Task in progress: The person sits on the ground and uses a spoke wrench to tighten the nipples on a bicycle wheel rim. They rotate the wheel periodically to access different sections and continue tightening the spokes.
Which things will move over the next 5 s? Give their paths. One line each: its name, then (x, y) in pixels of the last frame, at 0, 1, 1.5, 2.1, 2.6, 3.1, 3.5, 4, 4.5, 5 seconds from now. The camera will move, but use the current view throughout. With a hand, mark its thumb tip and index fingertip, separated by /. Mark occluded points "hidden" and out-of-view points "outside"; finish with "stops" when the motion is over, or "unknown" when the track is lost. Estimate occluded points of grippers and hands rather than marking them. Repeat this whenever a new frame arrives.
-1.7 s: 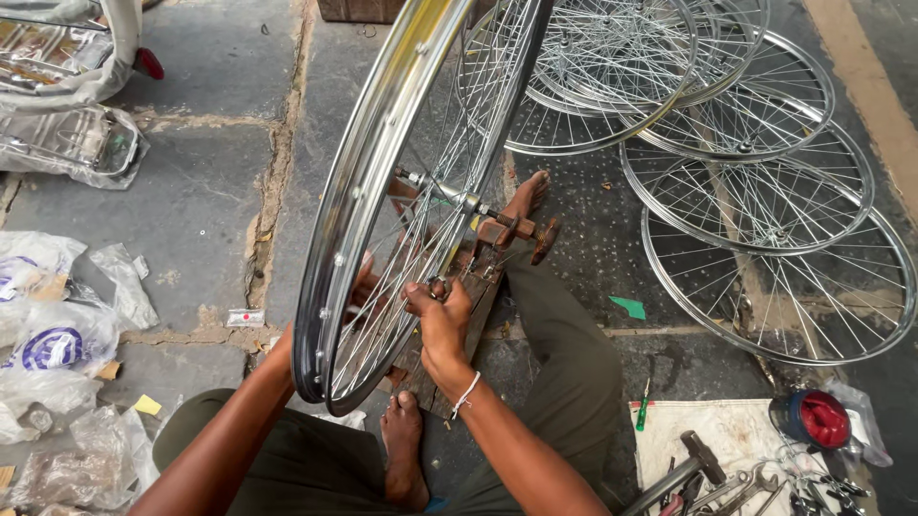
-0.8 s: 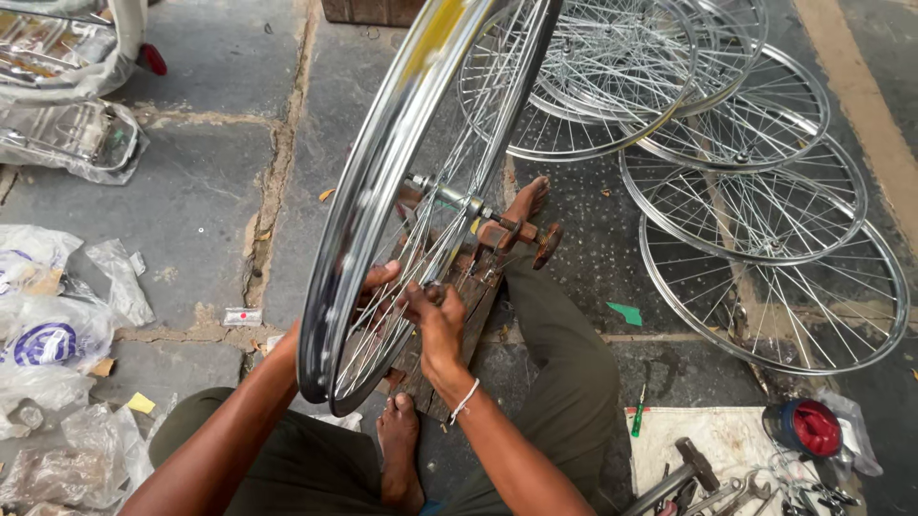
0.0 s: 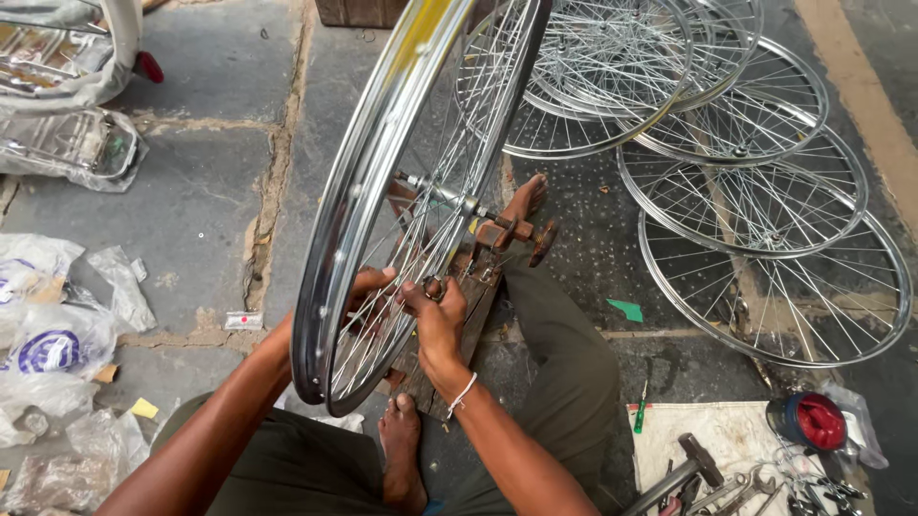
chrome spoked bicycle wheel: (435, 186) (415, 184) (422, 182) (431, 180) (426, 174) (426, 179) (432, 183) (436, 180) (438, 184) (444, 185)
small round metal spoke wrench: (433, 288) hidden hidden hidden hidden (363, 273) (356, 261) hidden hidden hidden
left hand: (382, 273)/(388, 292) (300, 349)/(290, 337) (313, 323)/(312, 316) (319, 309)/(327, 300) (323, 304)/(330, 289) (315, 310)/(316, 299) (303, 287)/(287, 294) (314, 303)/(308, 287) (310, 306)/(306, 294) (328, 298)/(328, 302)
right hand: (407, 283)/(429, 290) (335, 343)/(339, 304) (337, 341)/(325, 305) (350, 316)/(360, 281) (341, 310)/(339, 281) (340, 303)/(354, 274) (349, 295)/(360, 257) (329, 290)/(333, 272) (342, 293)/(348, 275) (356, 317)/(346, 284)

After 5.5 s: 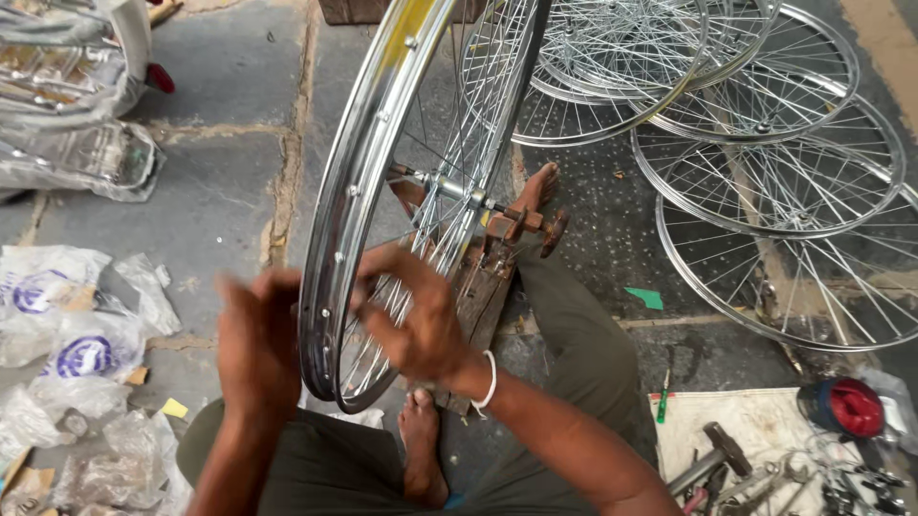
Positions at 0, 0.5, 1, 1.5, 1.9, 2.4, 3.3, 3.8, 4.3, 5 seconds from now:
small round metal spoke wrench: (361, 291) (438, 287) (452, 291) (454, 291) (445, 293) (451, 288) (451, 277) (459, 280) (460, 287) (446, 290)
left hand: (236, 292)/(306, 290) (404, 284)/(394, 301) (406, 303)/(401, 323) (389, 277)/(393, 282) (398, 294)/(407, 298) (401, 284)/(408, 307) (405, 271)/(420, 292) (389, 265)/(396, 279) (405, 278)/(405, 302) (388, 272)/(393, 309)
right hand: (357, 307)/(353, 284) (424, 283)/(429, 290) (430, 288)/(443, 296) (431, 285)/(447, 298) (425, 293)/(441, 303) (430, 284)/(441, 296) (425, 272)/(434, 275) (434, 276)/(453, 285) (440, 283)/(454, 290) (422, 282)/(442, 289)

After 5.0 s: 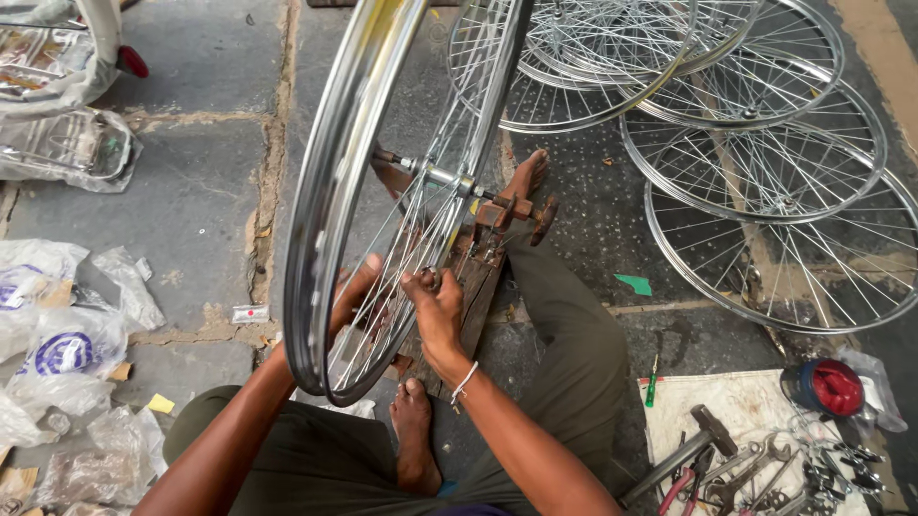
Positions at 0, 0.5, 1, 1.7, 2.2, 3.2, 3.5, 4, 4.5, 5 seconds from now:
small round metal spoke wrench: (429, 281) (433, 281) (435, 279) (444, 271) (430, 273) (378, 278) (351, 281) (382, 270) hidden hidden
left hand: (370, 264)/(376, 301) (377, 264)/(374, 295) (373, 259)/(378, 283) (383, 262)/(375, 297) (384, 232)/(399, 249) (314, 305)/(316, 300) (304, 306)/(303, 289) (276, 296)/(283, 284) (311, 296)/(310, 292) (318, 271)/(303, 250)
right hand: (405, 274)/(425, 280) (406, 278)/(429, 283) (408, 272)/(428, 281) (418, 264)/(434, 275) (411, 267)/(421, 278) (351, 325)/(328, 287) (325, 284)/(342, 271) (372, 296)/(396, 255) (338, 293)/(333, 269) (359, 302)/(350, 262)

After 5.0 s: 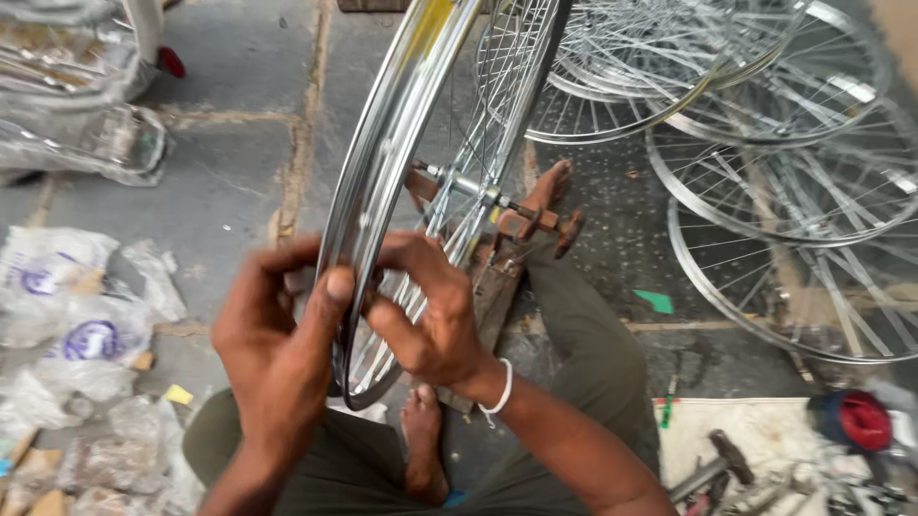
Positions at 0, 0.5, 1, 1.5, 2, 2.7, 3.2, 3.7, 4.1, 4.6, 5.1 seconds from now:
chrome spoked bicycle wheel: (445, 175) (435, 179) (434, 156) (439, 182) (472, 193) (483, 200) (479, 200) (473, 201) (477, 199) (475, 195) (473, 137)
small round metal spoke wrench: hidden hidden hidden (457, 275) (481, 351) (466, 350) (425, 379) (404, 392) (416, 391) (434, 372) hidden
left hand: (340, 272)/(326, 248) (361, 246)/(372, 247) (330, 285)/(341, 252) (343, 285)/(346, 260) (349, 288)/(358, 295) (404, 316)/(402, 315) (404, 319)/(401, 319) (406, 318)/(402, 314) (405, 322)/(400, 319) (402, 318)/(400, 310) (291, 292)/(332, 290)
right hand: (377, 304)/(371, 263) (391, 264)/(389, 232) (367, 294)/(357, 268) (455, 307)/(466, 292) (478, 355)/(485, 352) (458, 356)/(467, 346) (412, 392)/(427, 387) (390, 391)/(406, 390) (412, 381)/(418, 393) (415, 385)/(428, 378) (396, 326)/(383, 291)

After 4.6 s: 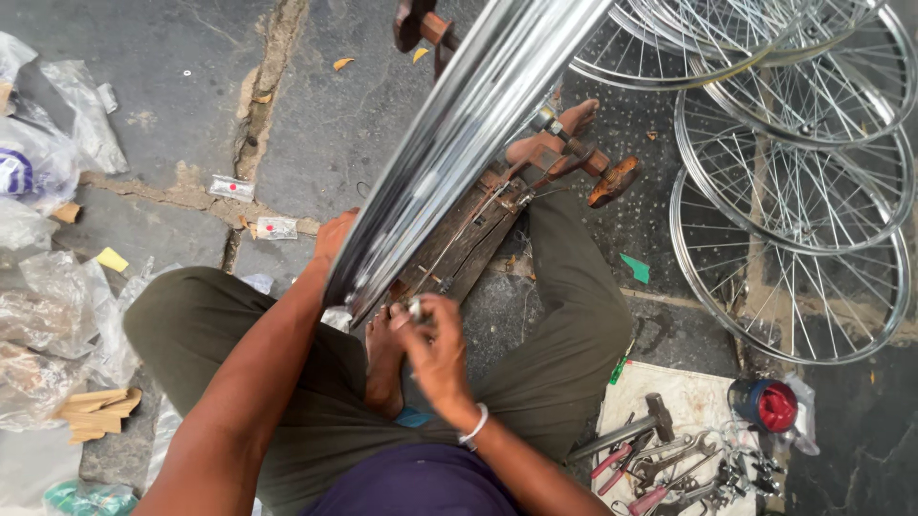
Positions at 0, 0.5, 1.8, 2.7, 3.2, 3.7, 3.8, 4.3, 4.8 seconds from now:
chrome spoked bicycle wheel: (480, 115) (586, 59) (588, 104) (565, 83) (581, 85) (564, 84) (565, 78) (547, 89) (555, 69)
small round metal spoke wrench: (416, 310) hidden (504, 193) (491, 200) (485, 203) hidden hidden hidden hidden
left hand: (373, 235)/(371, 225) (294, 211)/(342, 214) (391, 232)/(387, 189) (388, 227)/(386, 215) (353, 227)/(355, 197) (384, 213)/(385, 220) (390, 220)/(389, 214) (392, 208)/(390, 219) (391, 202)/(393, 184)
right hand: (394, 320)/(408, 313) (415, 274)/(413, 231) (497, 229)/(538, 192) (406, 197)/(429, 205) (464, 225)/(521, 185) (405, 245)/(396, 187) (413, 200)/(429, 195) (443, 255)/(432, 216) (430, 255)/(463, 219)

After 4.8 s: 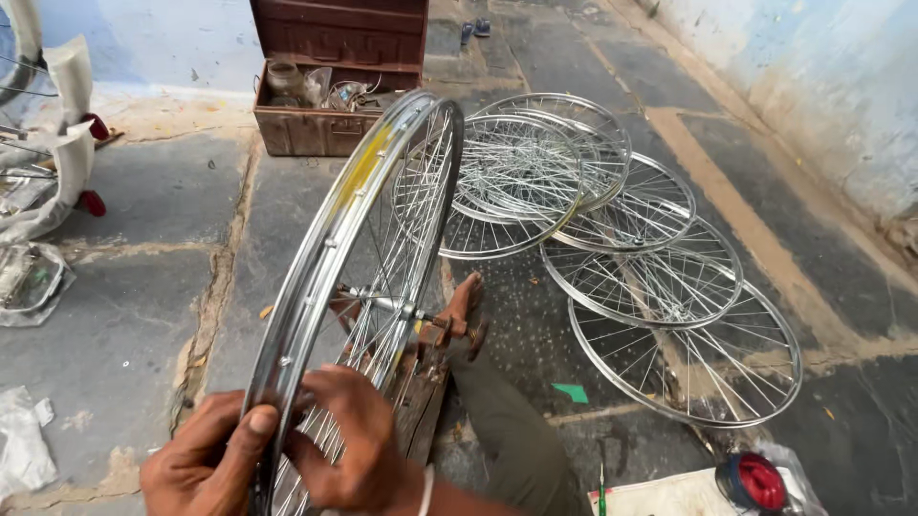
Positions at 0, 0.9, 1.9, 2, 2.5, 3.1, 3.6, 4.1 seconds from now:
chrome spoked bicycle wheel: (359, 292) (357, 309) (387, 309) (388, 309) (386, 312) (361, 319) (360, 322) (352, 322)
small round metal spoke wrench: hidden (404, 498) outside outside outside outside outside outside
left hand: (262, 418)/(265, 405) (253, 448)/(252, 448) (294, 468)/(297, 455) (293, 468)/(297, 454) (301, 465)/(299, 457) (298, 485)/(294, 478) (299, 481)/(294, 479) (297, 476)/(289, 478)
right hand: (291, 444)/(303, 406) (399, 491)/(401, 497) outside outside outside outside outside outside

